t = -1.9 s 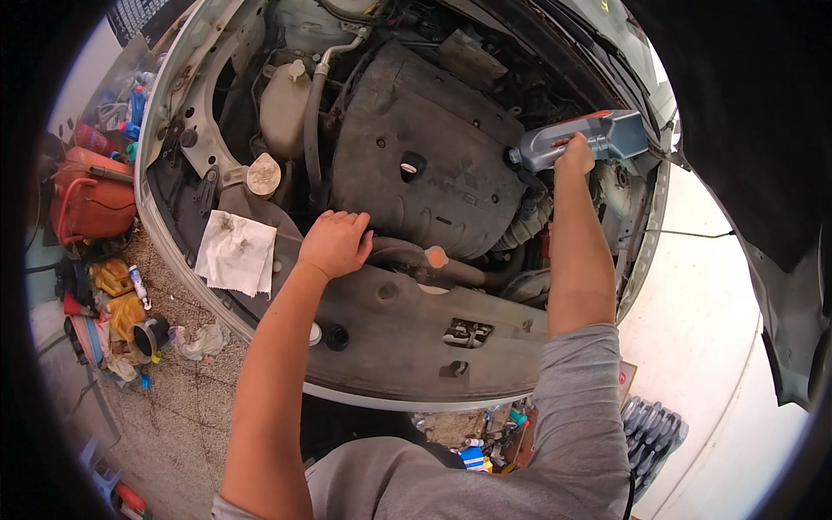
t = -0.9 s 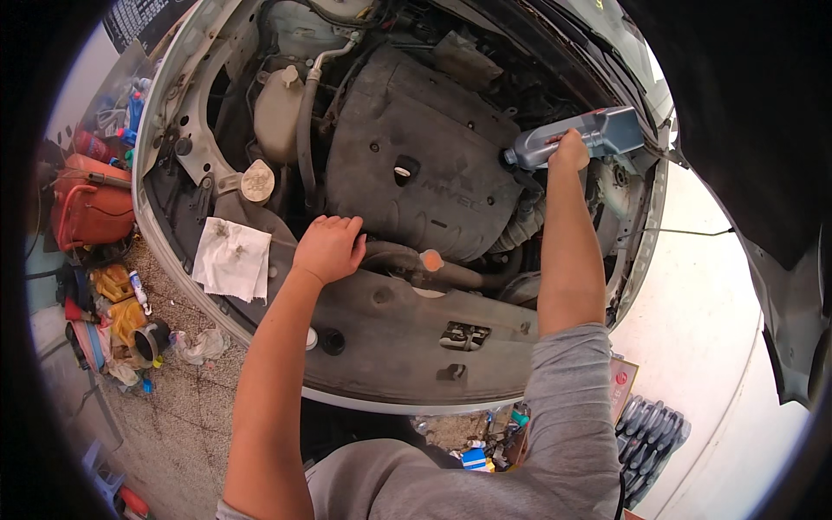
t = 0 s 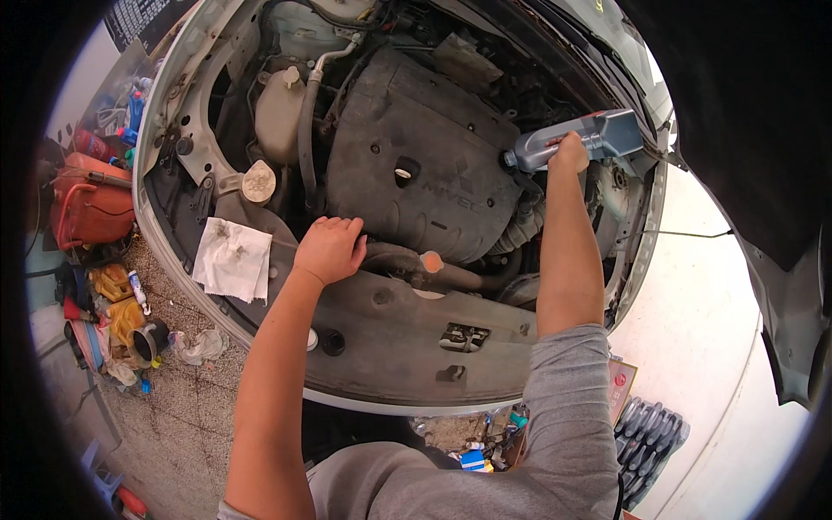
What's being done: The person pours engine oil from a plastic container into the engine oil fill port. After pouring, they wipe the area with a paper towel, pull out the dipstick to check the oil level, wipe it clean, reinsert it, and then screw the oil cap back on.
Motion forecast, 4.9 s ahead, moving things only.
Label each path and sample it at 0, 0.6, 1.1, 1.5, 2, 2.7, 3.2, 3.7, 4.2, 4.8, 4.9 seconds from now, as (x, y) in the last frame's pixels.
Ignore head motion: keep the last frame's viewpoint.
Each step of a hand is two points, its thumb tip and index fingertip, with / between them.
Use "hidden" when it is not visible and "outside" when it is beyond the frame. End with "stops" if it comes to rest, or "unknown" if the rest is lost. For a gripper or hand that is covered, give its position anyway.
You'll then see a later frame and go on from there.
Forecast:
right hand: (569, 133)/(562, 137) (569, 133)/(561, 137) (569, 133)/(562, 137) (569, 133)/(561, 138) (568, 134)/(562, 138) (560, 147)/(555, 151) (550, 147)/(548, 150) stops

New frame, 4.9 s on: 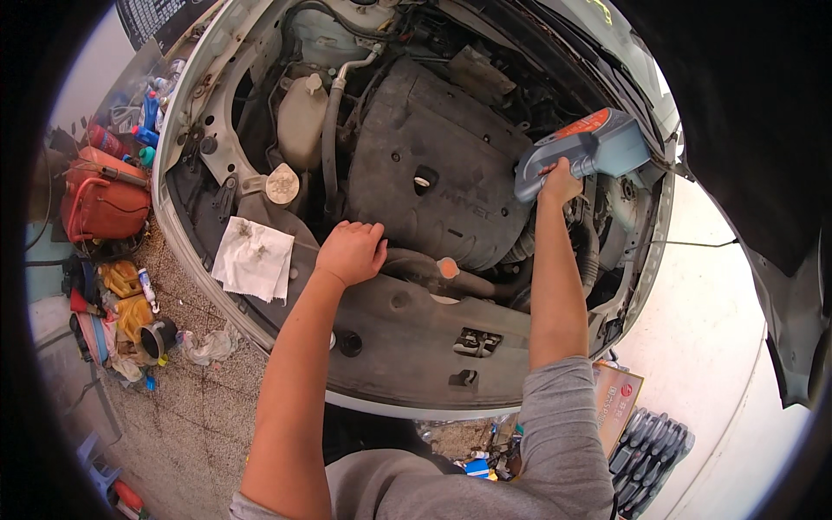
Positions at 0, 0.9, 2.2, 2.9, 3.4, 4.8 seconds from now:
right hand: (560, 159)/(559, 161) (560, 158)/(559, 161) (559, 159)/(557, 161) (559, 159)/(557, 161) (562, 159)/(559, 162) (586, 164)/(584, 167)

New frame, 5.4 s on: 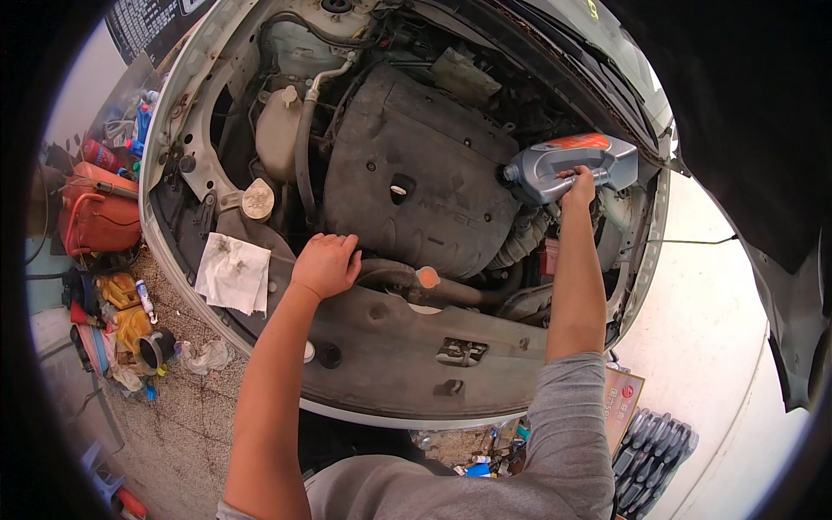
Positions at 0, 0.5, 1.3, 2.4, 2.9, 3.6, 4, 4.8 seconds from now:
gray plastic oil jug: (572, 165) (572, 166) (571, 175) (571, 160) (570, 162) (568, 160) (567, 161) (568, 145)
right hand: (576, 165)/(574, 168) (575, 166)/(575, 170) (579, 173)/(575, 176) (579, 148)/(573, 148) (584, 145)/(578, 149) (582, 140)/(581, 143) (582, 142)/(581, 147) (564, 133)/(551, 143)

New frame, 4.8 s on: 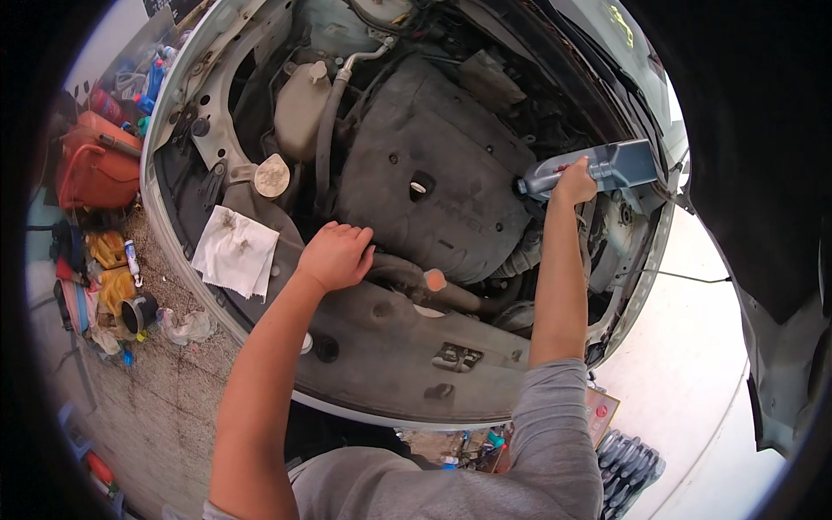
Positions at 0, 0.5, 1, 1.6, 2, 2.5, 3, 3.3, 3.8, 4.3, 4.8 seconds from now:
gray plastic oil jug: (588, 168) (588, 170) (589, 172) (583, 194) stops
right hand: (586, 156)/(571, 163) (584, 159)/(574, 166) (586, 161)/(571, 169) (601, 185)/(589, 186) stops

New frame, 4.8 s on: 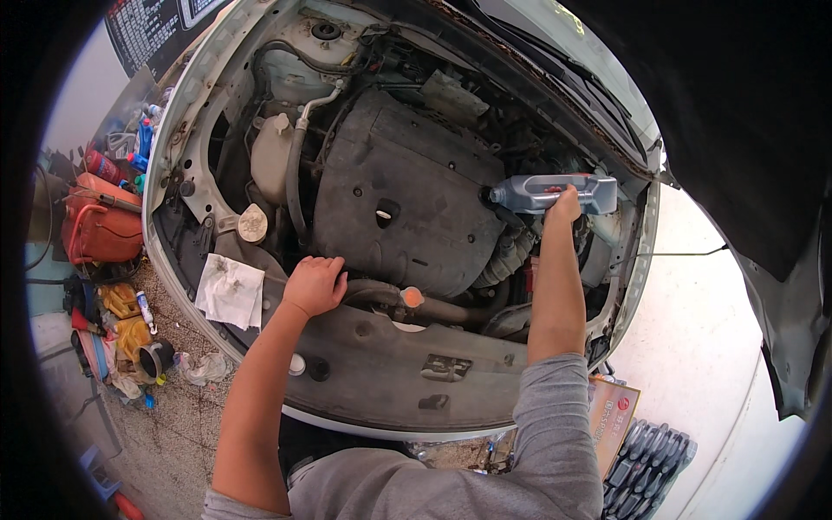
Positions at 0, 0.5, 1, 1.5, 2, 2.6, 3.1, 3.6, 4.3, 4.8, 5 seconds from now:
gray plastic oil jug: (554, 194) (553, 194) (554, 194) (554, 192) (554, 193) (554, 193) (563, 202) (548, 394) (469, 468) (465, 492) (472, 506)
gray oil jug cap: (295, 365) (295, 365) (295, 365) (295, 365) (295, 365) (295, 365) (295, 365) (295, 365) (369, 461) (406, 494) (424, 501)
right hand: (568, 184)/(559, 186) (570, 184)/(561, 186) (569, 183)/(560, 186) (569, 182)/(561, 185) (569, 182)/(561, 184) (572, 183)/(564, 184) (619, 202)/(610, 198) (609, 408)/(599, 398) (524, 484)/(510, 482) (508, 510)/(497, 505) outside/(493, 518)

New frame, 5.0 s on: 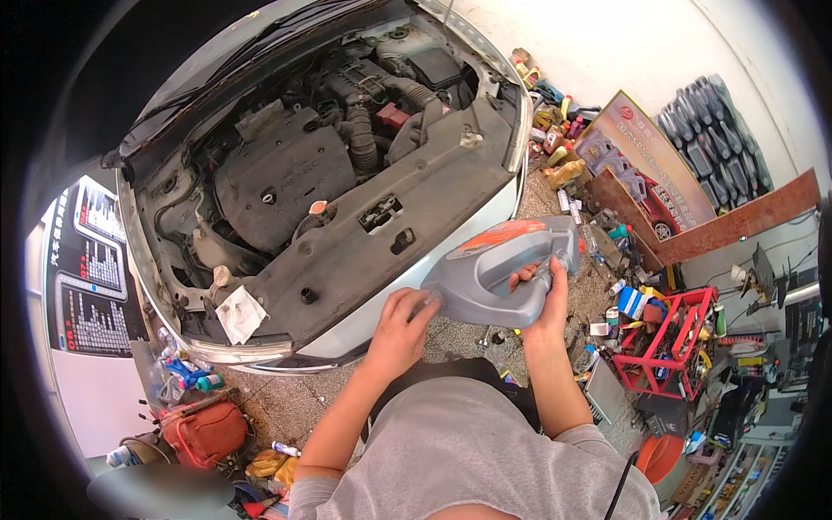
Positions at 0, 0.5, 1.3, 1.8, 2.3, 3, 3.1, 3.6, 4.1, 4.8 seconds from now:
gray plastic oil jug: (499, 273) (534, 319) (554, 336) (556, 338) (567, 351) (555, 352) (558, 362) (564, 396) (532, 388) (526, 365)
gray oil jug cap: (428, 300) (500, 333) (540, 353) (542, 351) (538, 364) (551, 361) (553, 366) (577, 393) (557, 401) (542, 380)
left hand: (434, 327)/(433, 297) (491, 361)/(507, 332) (525, 368)/(536, 340) (519, 372)/(534, 347) (500, 372)/(500, 341) (507, 361)/(501, 346) (508, 366)/(502, 352) (516, 390)/(529, 373) (461, 353)/(466, 342) (337, 420)/(332, 419)
right hand: (555, 258)/(539, 266) (587, 305)/(574, 311) (600, 331)/(588, 330) (600, 332)/(587, 331) (578, 337)/(566, 338) (551, 352)/(563, 324) (547, 361)/(564, 329) (535, 400)/(539, 390) (521, 405)/(519, 405) (515, 369)/(514, 372)

